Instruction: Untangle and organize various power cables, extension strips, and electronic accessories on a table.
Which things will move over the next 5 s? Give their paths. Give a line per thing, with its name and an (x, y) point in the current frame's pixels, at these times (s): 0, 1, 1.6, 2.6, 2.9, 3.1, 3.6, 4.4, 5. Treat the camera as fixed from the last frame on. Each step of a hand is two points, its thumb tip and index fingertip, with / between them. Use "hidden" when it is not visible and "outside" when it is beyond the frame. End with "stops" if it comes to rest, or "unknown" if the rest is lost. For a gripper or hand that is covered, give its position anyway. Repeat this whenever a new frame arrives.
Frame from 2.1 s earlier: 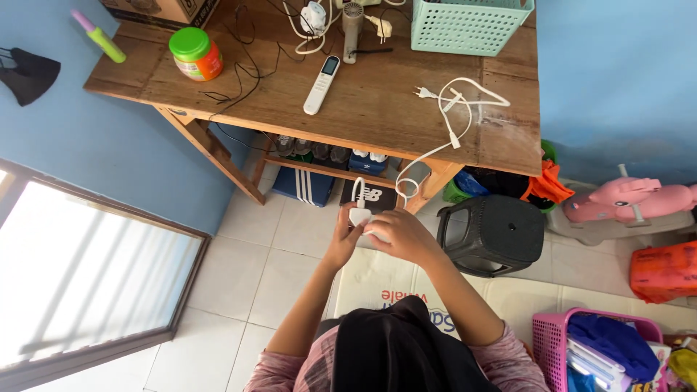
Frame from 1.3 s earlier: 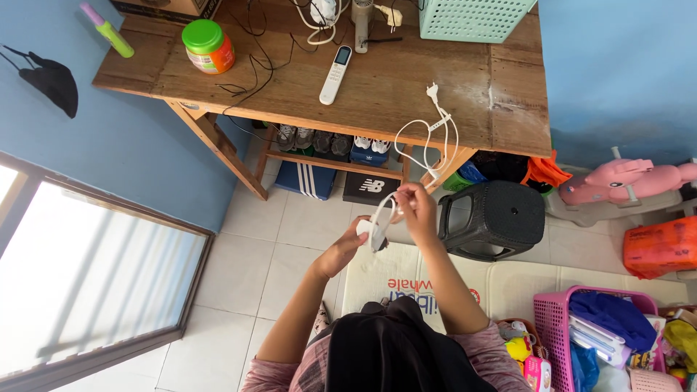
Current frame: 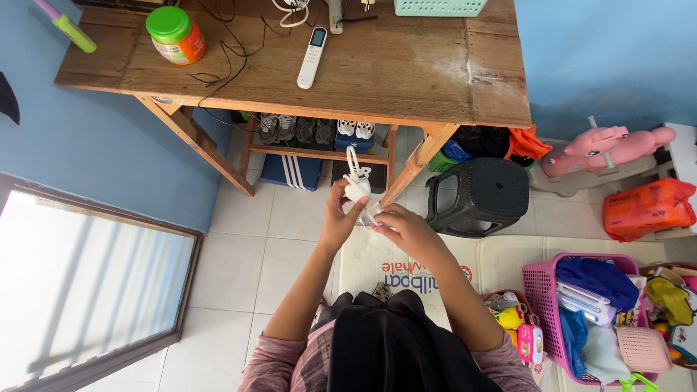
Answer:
white socket adapter with long cord: (357, 189) (348, 182) (359, 183) (371, 198) (360, 177) (363, 180) (364, 177) (394, 227) (361, 180)
left hand: (366, 199)/(355, 181) (331, 181)/(345, 174) (365, 191)/(353, 180) (371, 216)/(370, 190) (353, 187)/(352, 170) (351, 187)/(357, 171) (366, 186)/(358, 169) (391, 246)/(400, 215) (359, 189)/(354, 166)
right hand: (376, 231)/(377, 222) (423, 204)/(425, 200) (395, 233)/(395, 229) (399, 200)/(392, 195) (399, 204)/(397, 198) (412, 194)/(411, 190) (414, 199)/(419, 195) (412, 197)/(410, 192) (393, 210)/(387, 198)

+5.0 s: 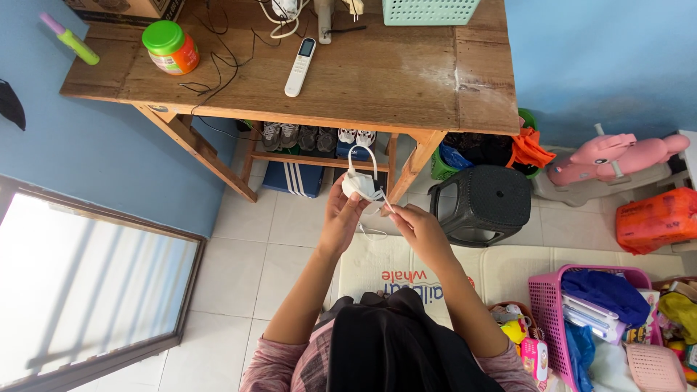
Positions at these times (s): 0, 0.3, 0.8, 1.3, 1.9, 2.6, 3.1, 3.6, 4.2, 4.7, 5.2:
white socket adapter with long cord: (359, 186) (367, 193) (384, 208) (367, 201) (365, 203) (362, 201) (370, 207) (369, 206) (351, 213) (324, 217) (322, 224)
left hand: (357, 195)/(353, 173) (375, 202)/(361, 180) (384, 220)/(384, 194) (357, 201)/(364, 186) (368, 210)/(359, 191) (364, 205)/(359, 195) (372, 208)/(367, 200) (365, 206)/(367, 198) (357, 214)/(350, 208) (325, 216)/(322, 213) (323, 222)/(321, 221)
right hand: (391, 216)/(385, 204) (386, 225)/(386, 210) (386, 232)/(382, 222) (377, 251)/(388, 206) (384, 222)/(379, 213) (377, 219)/(381, 203) (384, 225)/(387, 215) (378, 224)/(382, 202) (395, 212)/(397, 197) (381, 240)/(381, 237) (378, 261)/(378, 258)

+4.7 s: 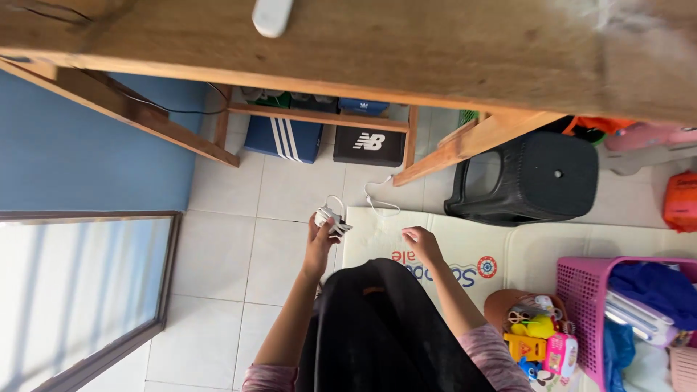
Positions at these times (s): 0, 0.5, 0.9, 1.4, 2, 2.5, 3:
white socket adapter with long cord: (329, 219) (324, 206) (326, 210) (332, 229) (402, 222) hidden hidden
short white cable: (376, 199) (376, 199) (375, 222) (381, 209) (663, 221) hidden outside
left hand: (330, 220)/(325, 209) (326, 205)/(322, 199) (329, 210)/(325, 205) (329, 231)/(329, 219) (404, 243)/(401, 188) unknown
right hand: (403, 235)/(403, 230) (392, 241)/(391, 237) (391, 250)/(392, 245) (396, 220)/(394, 208) (695, 249)/(696, 208) unknown

